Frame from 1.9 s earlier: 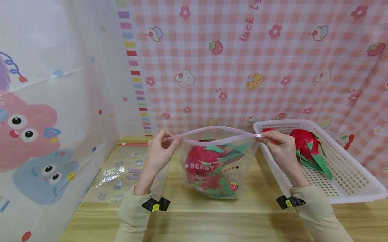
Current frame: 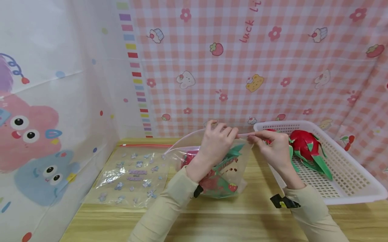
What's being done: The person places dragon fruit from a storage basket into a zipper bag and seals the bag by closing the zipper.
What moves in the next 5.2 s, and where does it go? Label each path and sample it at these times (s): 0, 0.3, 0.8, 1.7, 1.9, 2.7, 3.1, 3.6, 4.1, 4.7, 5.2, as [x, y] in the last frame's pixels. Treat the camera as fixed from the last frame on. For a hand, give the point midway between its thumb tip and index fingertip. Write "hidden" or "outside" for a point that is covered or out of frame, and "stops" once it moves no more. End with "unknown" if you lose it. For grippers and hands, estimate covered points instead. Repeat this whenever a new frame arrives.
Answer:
pink-zipper bag filled with dragon fruit: [216, 167] [215, 164] [217, 164] [218, 160] [218, 158] [228, 150] stops
clear bag with red zipper: [130, 174] [130, 174] [130, 174] [130, 174] [130, 174] [130, 174] [130, 174] [141, 172] [143, 175] [151, 153] [174, 142]
left hand: [232, 133] [219, 134] [213, 132] [187, 133] [186, 134] [122, 160] [111, 167] [109, 170] [106, 172] [118, 156] [140, 149]
right hand: [247, 135] [250, 134] [252, 134] [259, 134] [258, 130] [192, 160] [174, 169] [170, 174] [166, 173] [181, 156] [207, 150]

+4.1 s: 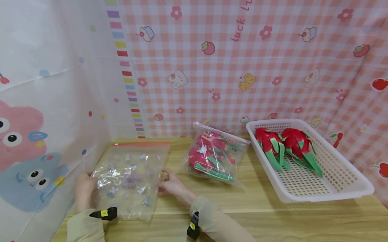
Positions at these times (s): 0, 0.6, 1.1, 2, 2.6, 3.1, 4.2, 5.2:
clear bag with red zipper: [129, 179] [137, 157] [163, 144] [187, 155] [187, 157] [191, 160] [199, 170] [183, 168]
left hand: [97, 175] [109, 158] [132, 150] [150, 135] [175, 121] [175, 125] [181, 125] [180, 133]
right hand: [159, 174] [173, 156] [199, 150] [222, 160] [218, 163] [222, 152] [202, 127] [203, 133]

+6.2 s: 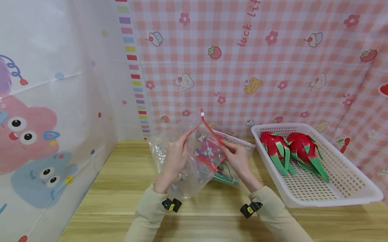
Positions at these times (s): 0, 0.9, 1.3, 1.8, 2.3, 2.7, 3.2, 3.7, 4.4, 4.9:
red dragon fruit with green leaves: [275, 147] [275, 147] [275, 147] [272, 146] [272, 146] [273, 139] [274, 131] [268, 125] [247, 131] [223, 137]
right hand: [218, 142] [259, 122] [267, 135] [266, 141] [266, 141] [267, 134] [270, 126] [263, 121] [242, 126] [221, 132]

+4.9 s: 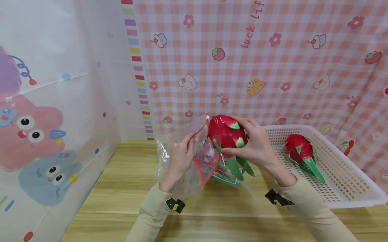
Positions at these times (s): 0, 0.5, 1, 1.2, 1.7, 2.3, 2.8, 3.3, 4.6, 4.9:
clear bag with red zipper: [189, 160] [182, 162] [172, 158] [170, 157] [169, 159] [164, 162] [159, 159] [161, 157] [173, 171] [176, 184]
red dragon fruit with green leaves: [227, 137] [214, 150] [215, 154] [215, 153] [213, 154] [211, 153] [207, 157] [207, 159] [198, 170] [193, 187]
left hand: [193, 135] [191, 135] [197, 139] [199, 140] [197, 140] [194, 142] [192, 143] [193, 145] [189, 143] [189, 148]
right hand: [224, 133] [211, 143] [212, 142] [212, 142] [208, 145] [207, 141] [202, 146] [201, 145] [208, 150] [208, 167]

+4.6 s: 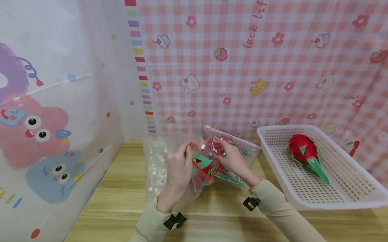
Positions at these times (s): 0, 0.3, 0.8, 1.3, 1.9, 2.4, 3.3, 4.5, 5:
clear bag with red zipper: [176, 170] [179, 184] [188, 178] [189, 171] [186, 173] [186, 169] [189, 167] [188, 175] [185, 175]
red dragon fruit with green leaves: [201, 169] [196, 187] [194, 180] [189, 180] [185, 181] [183, 178] [180, 174] [197, 186] [198, 185]
left hand: [191, 143] [192, 148] [180, 143] [170, 148] [166, 138] [161, 135] [182, 140] [198, 154] [196, 158]
right hand: [211, 150] [210, 167] [215, 162] [215, 148] [211, 145] [210, 141] [220, 168] [207, 184] [203, 185]

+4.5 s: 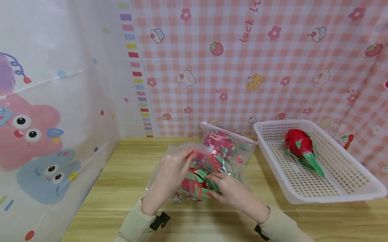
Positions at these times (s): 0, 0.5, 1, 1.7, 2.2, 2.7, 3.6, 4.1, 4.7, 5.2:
clear bag with red zipper: [185, 173] [181, 173] [178, 171] [178, 171] [182, 176] [182, 174] [178, 176] [177, 175] [176, 172] [178, 172]
red dragon fruit with green leaves: [194, 184] [195, 182] [194, 181] [192, 180] [186, 180] [183, 174] [175, 175] [173, 173] [170, 172] [171, 170]
left hand: [195, 151] [193, 155] [187, 163] [185, 180] [187, 202] [186, 199] [179, 194] [180, 194] [175, 187] [170, 186]
right hand: [204, 181] [200, 182] [199, 182] [198, 181] [197, 184] [191, 181] [190, 188] [183, 191] [182, 184] [212, 165]

